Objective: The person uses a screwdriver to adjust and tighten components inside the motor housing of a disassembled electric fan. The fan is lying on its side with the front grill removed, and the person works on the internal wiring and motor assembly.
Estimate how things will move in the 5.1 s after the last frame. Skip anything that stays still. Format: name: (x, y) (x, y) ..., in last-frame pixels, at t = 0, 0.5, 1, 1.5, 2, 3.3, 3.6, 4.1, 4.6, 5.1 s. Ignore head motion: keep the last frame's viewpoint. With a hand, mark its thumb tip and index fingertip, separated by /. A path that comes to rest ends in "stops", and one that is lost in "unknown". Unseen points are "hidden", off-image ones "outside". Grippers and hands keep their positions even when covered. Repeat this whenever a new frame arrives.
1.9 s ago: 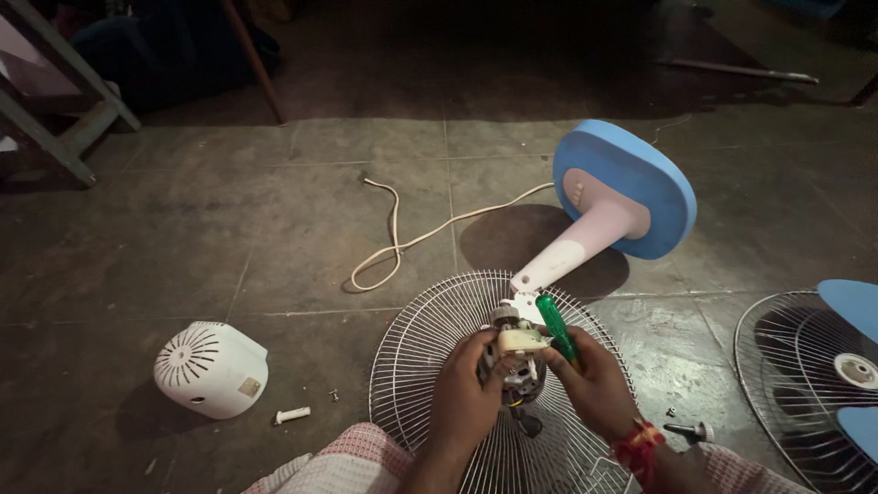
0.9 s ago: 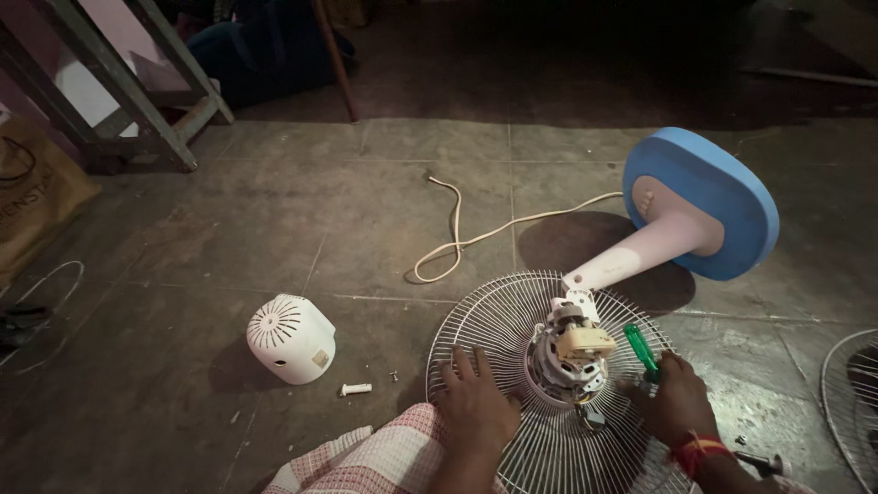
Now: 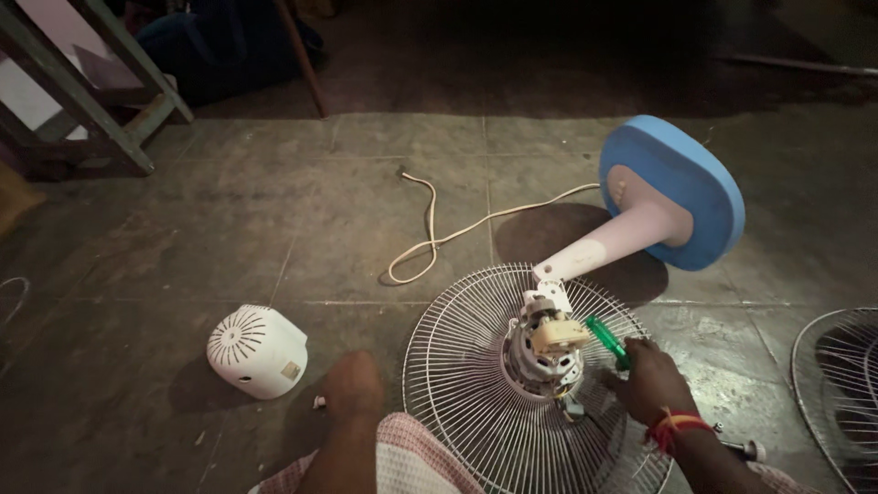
green-handled screwdriver: (616, 351) (651, 353) (613, 400) (617, 396) (617, 395) (603, 392) (604, 388) (617, 367) (652, 351) (668, 342)
small metal screw: (406, 353) (433, 333) (555, 389) hidden hidden hidden hidden hidden hidden hidden
left hand: (363, 376)/(364, 379) (437, 342)/(430, 333) (558, 392)/(547, 385) (553, 366)/(544, 337) (552, 362)/(546, 336) (549, 364)/(543, 342) (551, 363)/(542, 339) (557, 370)/(546, 344) (464, 329)/(466, 322) (366, 286)/(384, 287)
right hand: (604, 378)/(625, 365) (610, 363)/(634, 351) (570, 409)/(571, 390) (568, 388)/(581, 399) (571, 386)/(574, 373) (570, 381)/(570, 366) (568, 376)/(570, 368) (566, 369)/(593, 364) (615, 336)/(623, 361) (638, 325)/(633, 343)

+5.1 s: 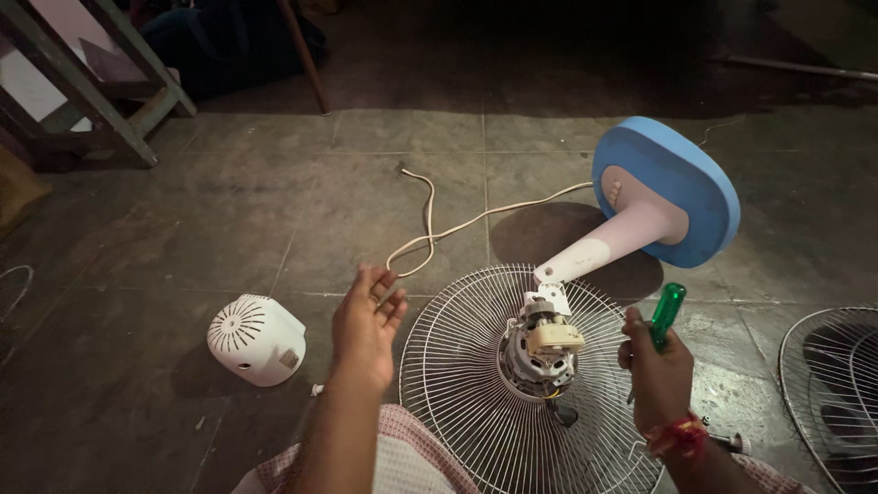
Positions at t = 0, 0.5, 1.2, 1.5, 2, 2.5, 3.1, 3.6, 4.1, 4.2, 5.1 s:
green-handled screwdriver: (658, 332) (639, 334) (613, 335) (590, 344) (590, 347) (629, 324) (609, 328) (600, 332) (611, 332) (612, 334) (630, 328)
table fan with blue base and exposed motor: (550, 305) (550, 305) (550, 305) (547, 304) (545, 307) (562, 292) (557, 290) (550, 300) stops
small metal screw: hidden hidden hidden hidden hidden hidden hidden (409, 365) (430, 368) (430, 370) (562, 363)
left hand: (364, 275)/(383, 276) (404, 392)/(389, 387) (406, 346)/(416, 367) (397, 397)/(391, 393) (396, 402)/(389, 401) (403, 408)/(395, 397) (397, 387)/(389, 385) (411, 367)/(403, 368) (436, 370)/(417, 377) (437, 369)/(420, 376) (567, 374)/(548, 372)
right hand: (630, 316)/(625, 333) (608, 326)/(613, 346) (581, 343)/(581, 325) (536, 374)/(575, 350) (518, 368)/(582, 348) (549, 342)/(610, 324) (540, 351)/(594, 330) (536, 352)/(584, 326) (550, 361)/(595, 332) (552, 364)/(595, 327) (580, 346)/(596, 327)

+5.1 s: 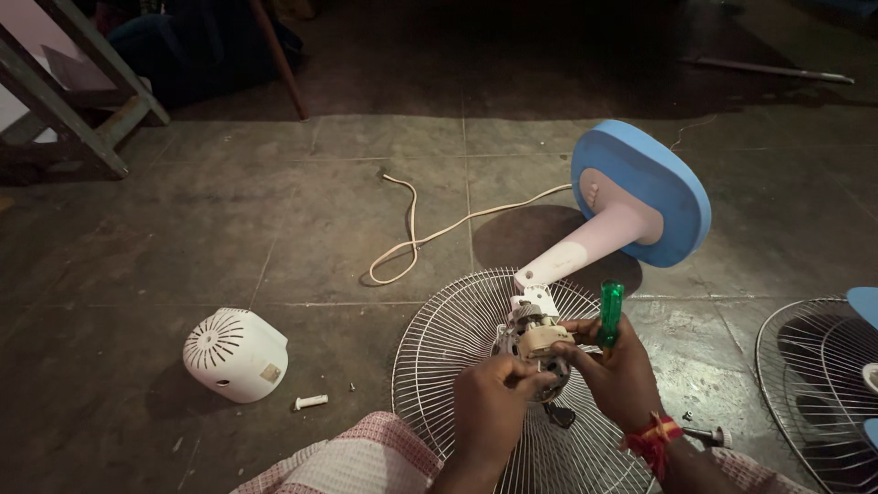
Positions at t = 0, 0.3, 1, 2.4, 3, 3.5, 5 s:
green-handled screwdriver: (609, 328) (608, 330) (609, 332) (607, 331) (603, 331) (574, 381) (579, 373)
left hand: (549, 377)/(530, 375) (549, 373)/(529, 368) (552, 366)/(532, 371) (547, 359)/(533, 329) (540, 356)/(529, 350) (528, 344)/(539, 364) (529, 356)/(518, 334)
right hand: (561, 348)/(576, 328) (560, 347)/(576, 328) (563, 348)/(579, 333) (560, 349)/(579, 333) (557, 349)/(573, 326) (536, 376)/(554, 353) (548, 372)/(557, 355)

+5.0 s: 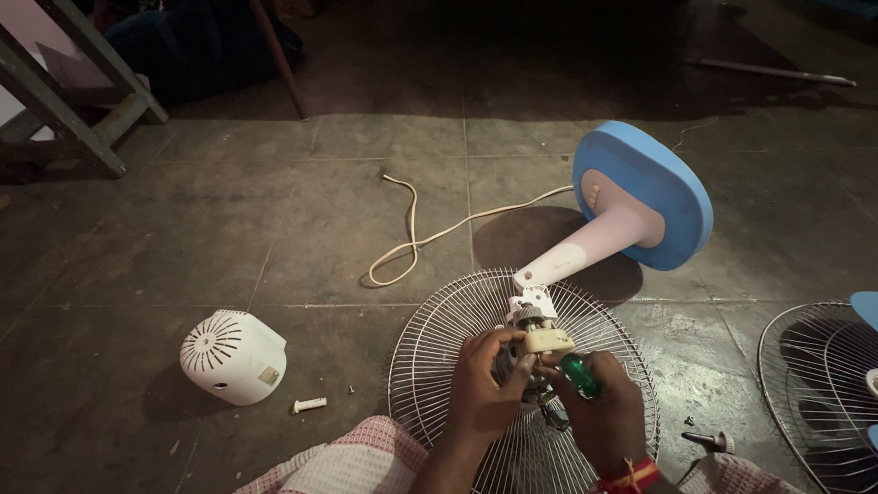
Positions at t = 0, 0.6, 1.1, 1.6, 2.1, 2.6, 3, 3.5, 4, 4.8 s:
green-handled screwdriver: (580, 377) (594, 377) (590, 379) (595, 367) (599, 350) (596, 352) (594, 350) (612, 349) (608, 346) (616, 348)
left hand: (530, 360)/(518, 337) (531, 359)/(523, 334) (529, 357)/(520, 332) (531, 360)/(520, 334) (530, 360)/(522, 334) (534, 367)/(532, 380) (532, 357)/(529, 370) (536, 362)/(542, 368) (528, 360)/(527, 358) (510, 345)/(508, 344)
right hand: (549, 376)/(558, 360) (551, 373)/(555, 359) (549, 374)/(551, 360) (547, 369)/(567, 362) (542, 367)/(554, 328) (544, 367)/(556, 330) (546, 375)/(566, 335) (581, 364)/(582, 345) (589, 359)/(577, 341) (579, 360)/(584, 351)

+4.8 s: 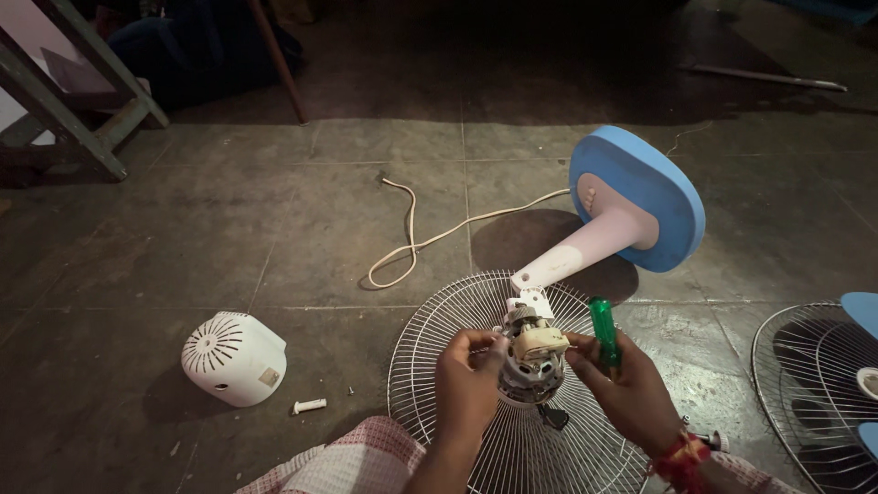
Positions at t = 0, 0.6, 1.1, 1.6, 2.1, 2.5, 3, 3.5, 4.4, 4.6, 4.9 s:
green-handled screwdriver: (606, 344) (613, 329) (600, 348) (633, 334) (586, 357) (634, 357) (642, 375) (617, 366) (606, 362) stops
left hand: (503, 344)/(502, 342) (530, 354)/(520, 345) (526, 351)/(518, 347) (528, 353)/(519, 347) (529, 357)/(525, 330) (542, 353)/(537, 349) (547, 354)/(546, 351) (555, 355)/(540, 328) stops
right hand: (570, 357)/(576, 348) (612, 328)/(593, 327) (596, 360)/(596, 338) (600, 343)/(609, 339) (554, 361)/(556, 344) (581, 359)/(597, 338) (585, 364)/(611, 370) (569, 368)/(595, 372) (571, 360)/(590, 356) (567, 360)/(596, 360) (571, 358)/(595, 363)

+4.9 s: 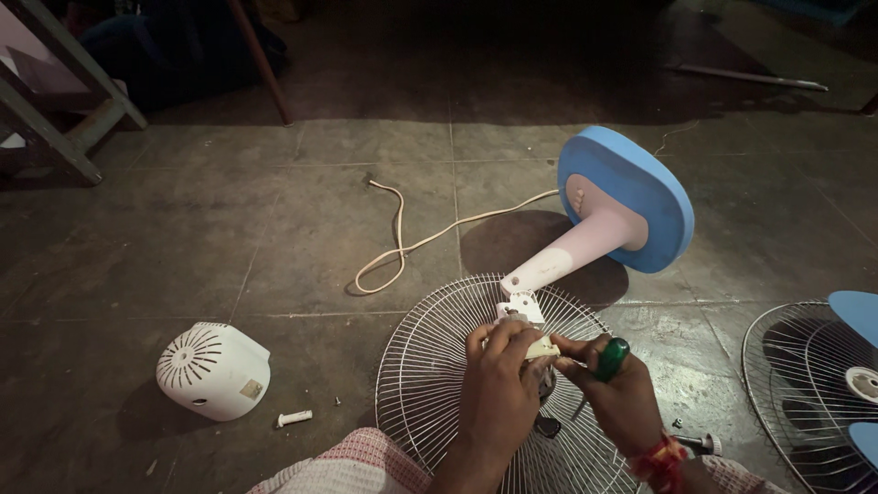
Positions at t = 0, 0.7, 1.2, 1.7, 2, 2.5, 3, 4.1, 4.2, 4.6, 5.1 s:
green-handled screwdriver: (605, 368) (612, 362) (610, 368) (617, 362) (658, 352) (656, 425) (650, 422) (605, 449) (607, 444) (596, 442) (591, 439)
left hand: (545, 362)/(539, 334) (553, 361)/(536, 343) (551, 380)/(556, 378) (550, 373)/(566, 372) (542, 362)/(562, 364) (534, 354)/(564, 363) (533, 353)/(564, 364) (583, 395)/(595, 403) (585, 396)/(594, 408) (576, 389)/(597, 403) (584, 388)/(584, 405)
right hand: (567, 364)/(591, 368) (571, 366)/(599, 360) (568, 369)/(593, 375) (588, 355)/(591, 361) (684, 344)/(664, 347) (670, 447)/(679, 433) (663, 450)/(669, 436) (624, 442)/(611, 467) (600, 451)/(621, 439) (607, 443)/(585, 468) (583, 460)/(593, 463)

